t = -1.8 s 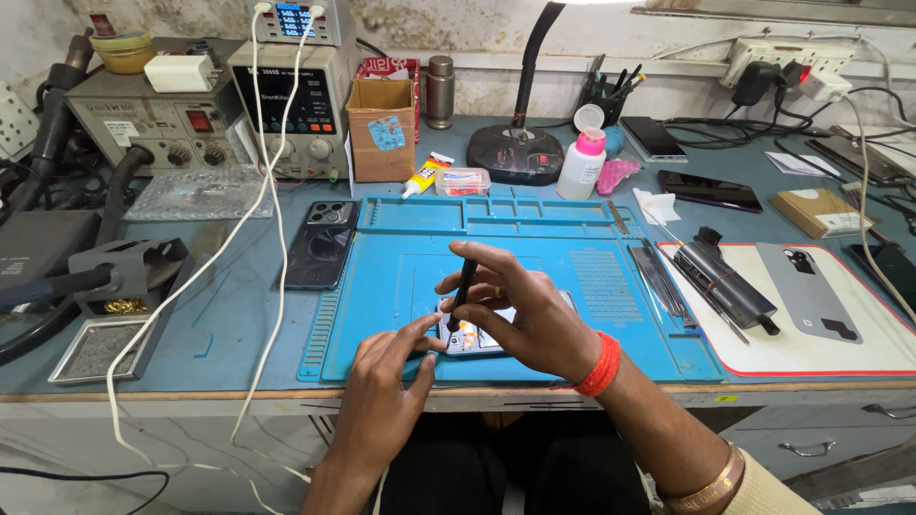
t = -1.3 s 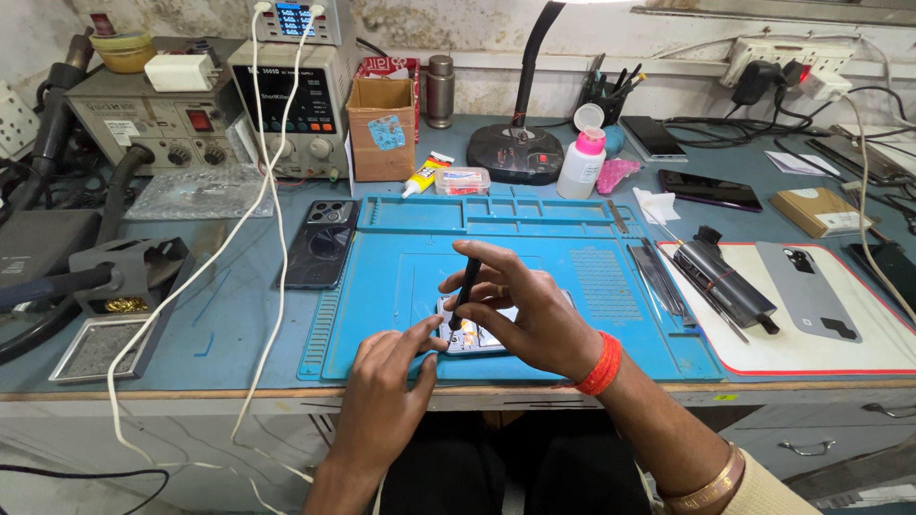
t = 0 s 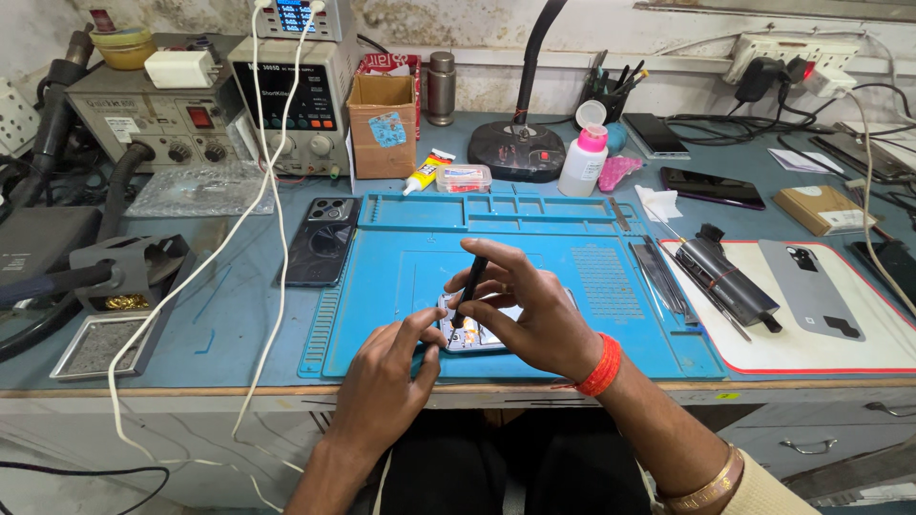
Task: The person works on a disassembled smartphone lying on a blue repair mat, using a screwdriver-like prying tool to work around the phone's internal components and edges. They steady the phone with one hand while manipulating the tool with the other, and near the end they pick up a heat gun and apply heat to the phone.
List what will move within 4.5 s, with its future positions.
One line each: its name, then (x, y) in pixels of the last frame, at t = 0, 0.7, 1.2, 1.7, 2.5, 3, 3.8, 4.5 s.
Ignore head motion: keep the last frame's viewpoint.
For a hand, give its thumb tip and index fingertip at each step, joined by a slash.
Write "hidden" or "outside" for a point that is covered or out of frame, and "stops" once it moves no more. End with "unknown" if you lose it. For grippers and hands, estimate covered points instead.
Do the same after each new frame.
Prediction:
black precision screwdriver: (469, 288) (460, 285) (453, 290) (459, 283) (459, 288) (458, 288) (490, 275) (506, 275)
left hand: (436, 349)/(436, 312) (436, 351)/(438, 313) (381, 319)/(385, 307) (400, 319)/(395, 316) (413, 326)/(408, 323) (440, 341)/(435, 302) (455, 342)/(446, 300) (468, 344)/(454, 307)
right hand: (464, 311)/(465, 244) (449, 310)/(449, 236) (448, 319)/(441, 243) (453, 308)/(447, 234) (449, 306)/(440, 242) (453, 308)/(441, 241) (478, 291)/(500, 215) (501, 295)/(516, 221)

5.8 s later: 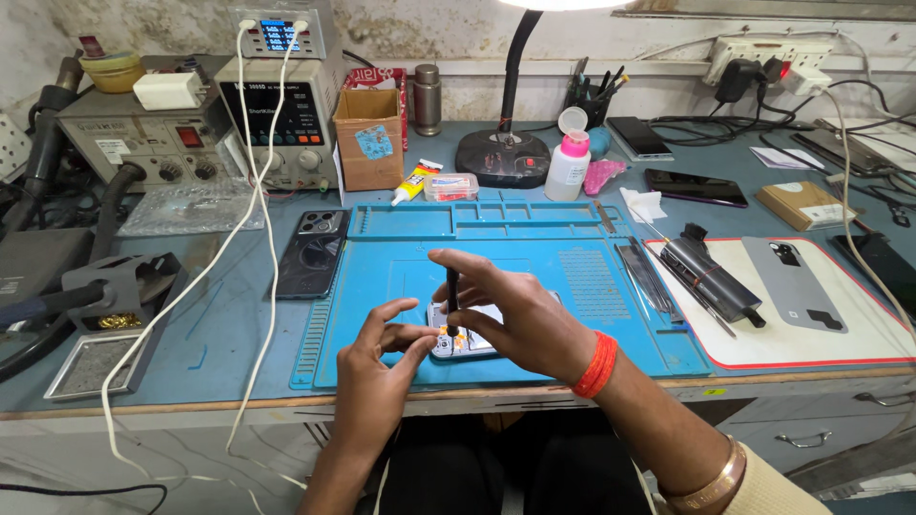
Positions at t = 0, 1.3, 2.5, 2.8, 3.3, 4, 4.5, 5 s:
black precision screwdriver: (452, 299) (451, 302) (446, 301) (446, 297) (464, 278) (450, 262) (437, 267) (437, 260)
left hand: (433, 338)/(417, 301) (434, 342)/(411, 300) (437, 348)/(420, 305) (437, 346)/(419, 304) (443, 350)/(424, 305) (419, 328)/(424, 277) (413, 335)/(421, 279) (379, 316)/(382, 299)
right hand: (451, 324)/(437, 252) (444, 324)/(432, 254) (441, 327)/(424, 257) (440, 322)/(426, 250) (455, 298)/(469, 220) (444, 270)/(447, 210) (439, 282)/(423, 222) (431, 271)/(418, 207)

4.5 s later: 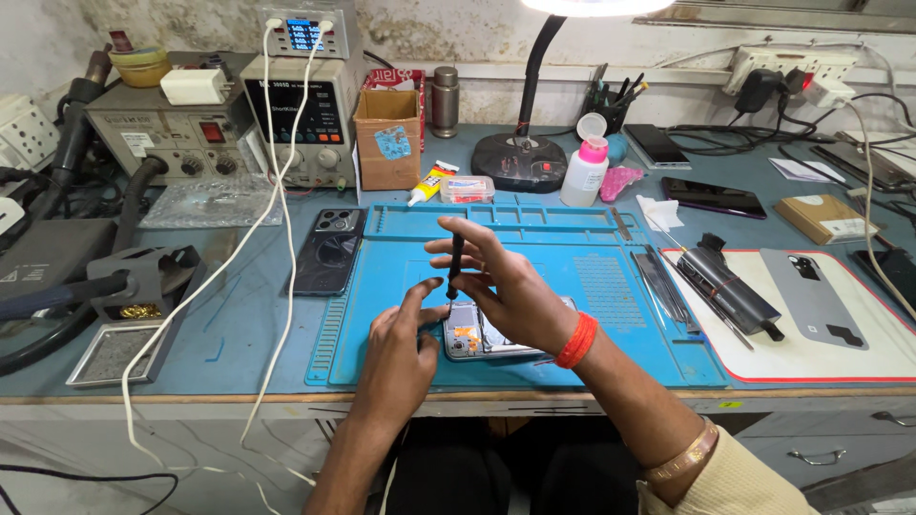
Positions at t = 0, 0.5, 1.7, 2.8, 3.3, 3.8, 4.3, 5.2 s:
black precision screwdriver: (455, 267) (455, 261) (455, 262) (450, 261) (465, 250) (469, 244) (463, 247) (458, 248)
left hand: (426, 335)/(437, 280) (392, 315)/(396, 299) (404, 312)/(399, 313) (442, 313)/(431, 268) (445, 318)/(436, 265) (442, 310)/(431, 260) (442, 310)/(432, 258) (431, 310)/(433, 250)
right hand: (456, 283)/(443, 222) (448, 272)/(438, 207) (446, 275)/(440, 211) (439, 278)/(435, 212) (451, 263)/(462, 192) (458, 253)/(476, 182) (458, 263)/(462, 191) (451, 265)/(450, 193)

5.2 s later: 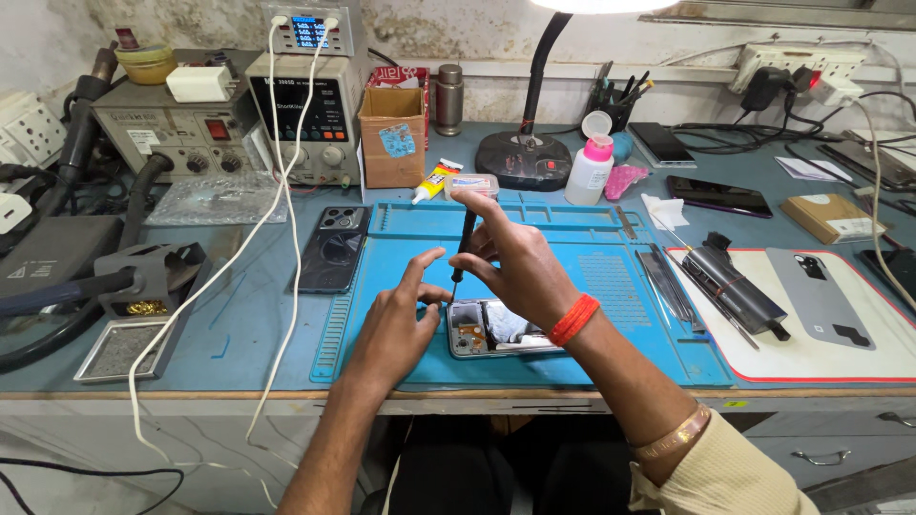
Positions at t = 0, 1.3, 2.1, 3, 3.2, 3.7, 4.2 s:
black precision screwdriver: (464, 246) (464, 249) (454, 250) (454, 246) (531, 218) (653, 236) (684, 243)
opened smartphone with exposed internals: (514, 328) (514, 328) (514, 328) (514, 328) (521, 323) (546, 331) (582, 333)
left hand: (436, 308)/(438, 248) (429, 303)/(427, 272) (431, 300)/(427, 280) (432, 303)/(431, 277) (473, 330)/(447, 272) (500, 368)/(484, 302) (555, 338)/(541, 290)
right hand: (457, 263)/(457, 190) (448, 263)/(451, 196) (442, 266)/(436, 197) (445, 264)/(446, 196) (505, 219)/(549, 159) (634, 232)/(699, 193) (669, 233)/(742, 199)

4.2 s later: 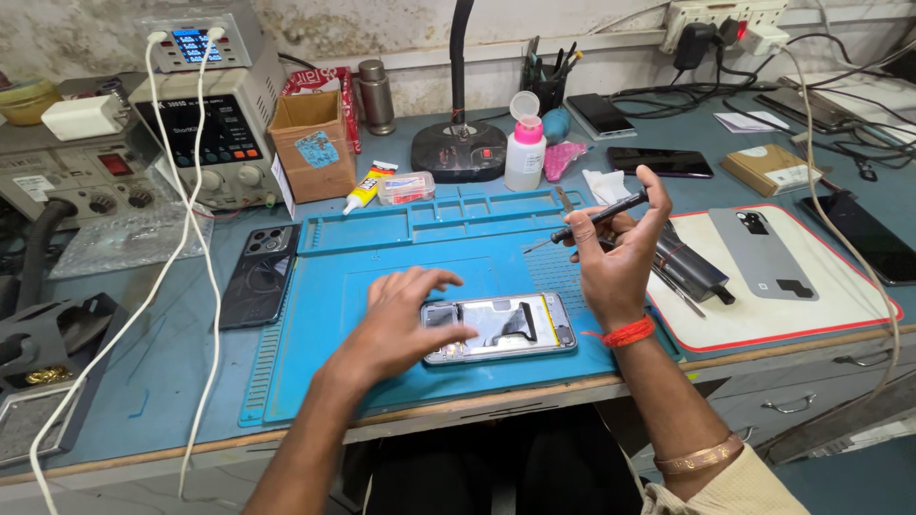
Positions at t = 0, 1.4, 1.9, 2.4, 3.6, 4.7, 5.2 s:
black precision screwdriver: (590, 222) (542, 251) (491, 251) (477, 249) (471, 250) stops
left hand: (473, 337)/(457, 289) (470, 312)/(460, 273) (439, 315)/(425, 273) (437, 322)/(456, 273) (426, 317)/(430, 264) (422, 314)/(425, 258) (421, 315)/(420, 261)
right hand: (573, 213)/(638, 170) (542, 252)/(588, 193) (485, 260)/(515, 186) (478, 261)/(471, 193) (465, 270)/(458, 195) (458, 262)/(456, 191) (457, 271)/(451, 198)

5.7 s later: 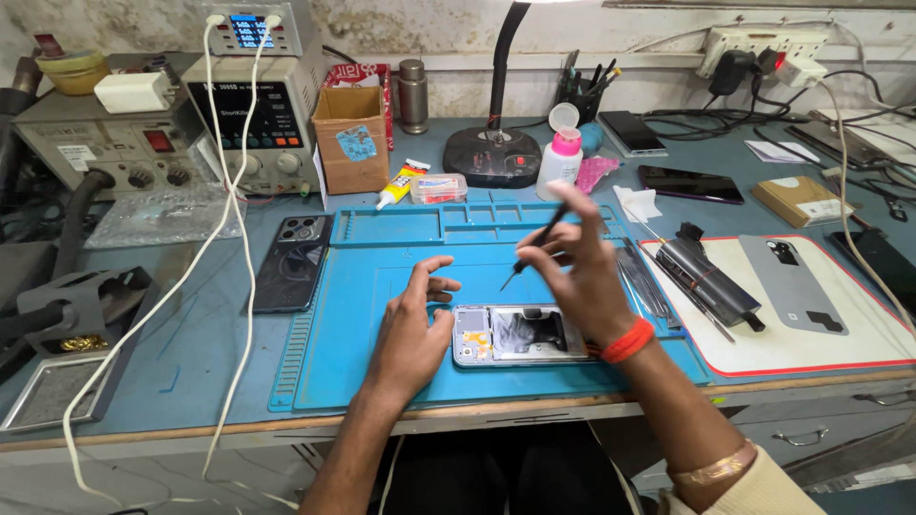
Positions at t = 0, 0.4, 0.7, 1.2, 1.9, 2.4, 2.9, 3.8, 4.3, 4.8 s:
black precision screwdriver: (538, 242) (627, 235) (613, 242) (628, 242) (629, 241) (630, 241) (640, 259) (633, 254) (630, 256) (623, 259)
left hand: (441, 311)/(447, 260) (457, 311)/(468, 269) (517, 284)/(520, 269) (530, 279)/(522, 272) (555, 281)/(558, 249) (564, 287)/(567, 249) (581, 314)/(610, 266) (553, 316)/(575, 270) (499, 357)/(487, 298) (500, 361)/(482, 288)
right hand: (522, 252)/(556, 185) (607, 236)/(667, 186) (601, 245)/(646, 202) (617, 239)/(665, 198) (622, 240)/(669, 198) (620, 246)/(669, 192) (628, 271)/(652, 206) (616, 263)/(638, 198) (619, 264)/(630, 199) (615, 271)/(622, 205)

